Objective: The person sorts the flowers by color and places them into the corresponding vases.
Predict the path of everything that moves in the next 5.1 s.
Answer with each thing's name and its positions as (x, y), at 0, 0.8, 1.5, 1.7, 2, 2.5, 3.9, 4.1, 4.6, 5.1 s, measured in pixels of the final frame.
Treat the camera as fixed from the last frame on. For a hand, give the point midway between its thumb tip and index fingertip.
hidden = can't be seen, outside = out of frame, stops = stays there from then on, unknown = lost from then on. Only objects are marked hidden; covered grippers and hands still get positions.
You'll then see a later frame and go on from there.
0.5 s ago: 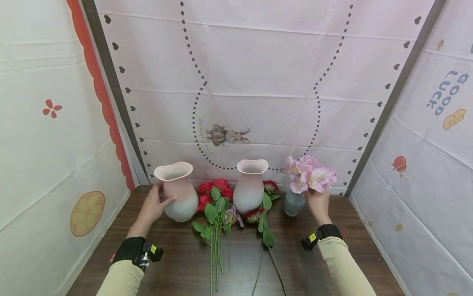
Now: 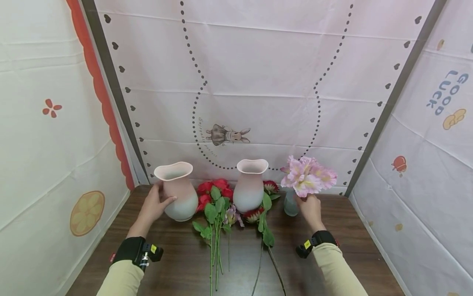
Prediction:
pale pink flower: (231, 217) (231, 217) (231, 217) (231, 217) (231, 217) (231, 217) (232, 217) (233, 217) (235, 220) (242, 218)
right hand: (286, 196) (264, 202) (240, 213) (235, 216) (228, 224) (225, 230) (226, 234) (226, 235) (230, 239) (235, 238)

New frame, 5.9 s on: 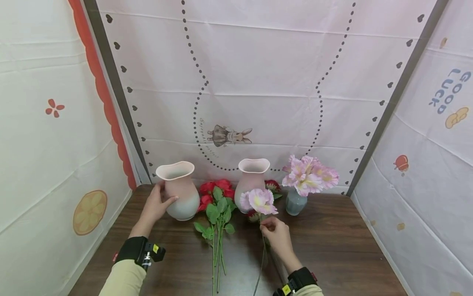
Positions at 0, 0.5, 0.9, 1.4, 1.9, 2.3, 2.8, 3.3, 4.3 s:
pale pink flower: (259, 204) (280, 189) (296, 183) (311, 175) (317, 166) (318, 161) (320, 159) (321, 158) (318, 175)
right hand: (251, 224) (268, 209) (279, 202) (290, 189) (298, 176) (299, 173) (302, 171) (303, 169) (297, 181)

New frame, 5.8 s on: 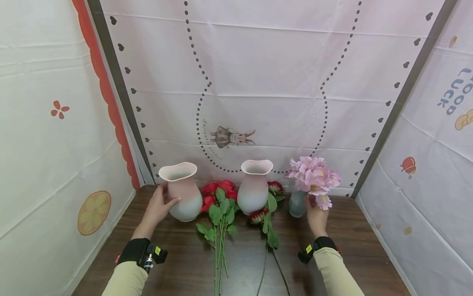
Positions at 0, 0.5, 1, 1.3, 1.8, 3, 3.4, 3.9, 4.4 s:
right hand: (297, 195) (292, 203) (286, 212) (282, 220) (277, 229) (266, 251) (265, 252) (263, 254) (261, 256)

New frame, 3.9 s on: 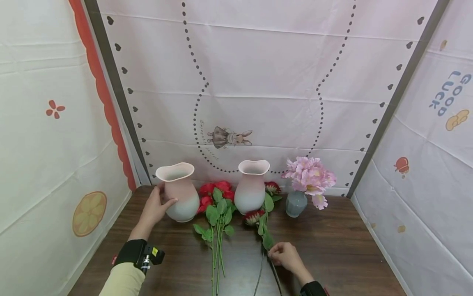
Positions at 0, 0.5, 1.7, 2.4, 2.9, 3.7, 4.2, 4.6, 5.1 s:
short-stemmed red gerbera: (262, 230) (259, 233) (260, 213) (275, 188) (285, 155) (292, 127) (283, 126) (273, 133) (266, 141)
right hand: (260, 254) (258, 256) (255, 237) (261, 208) (268, 176) (272, 145) (266, 143) (260, 149) (254, 155)

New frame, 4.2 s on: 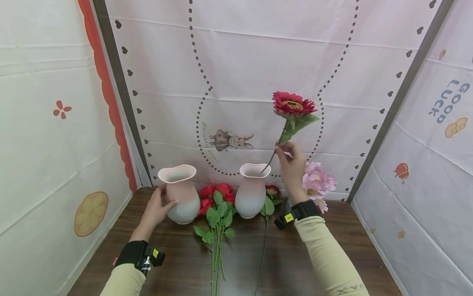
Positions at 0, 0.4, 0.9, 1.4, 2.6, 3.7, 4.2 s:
short-stemmed red gerbera: (285, 130) (275, 136) (267, 144) (257, 153) (242, 168) stops
right hand: (268, 146) (262, 152) (256, 157) (251, 165) (260, 185) (260, 211) (259, 221)

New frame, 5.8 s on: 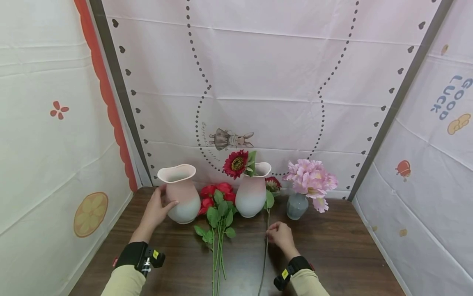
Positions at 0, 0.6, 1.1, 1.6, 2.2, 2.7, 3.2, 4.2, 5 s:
long-stemmed red gerbera: (269, 211) (275, 193) (281, 174) (294, 134) (314, 85) (292, 108) (279, 123) (270, 151) (287, 155)
right hand: (259, 230) (263, 214) (267, 195) (277, 159) (288, 116) (274, 132) (264, 144) (257, 169) (258, 176)

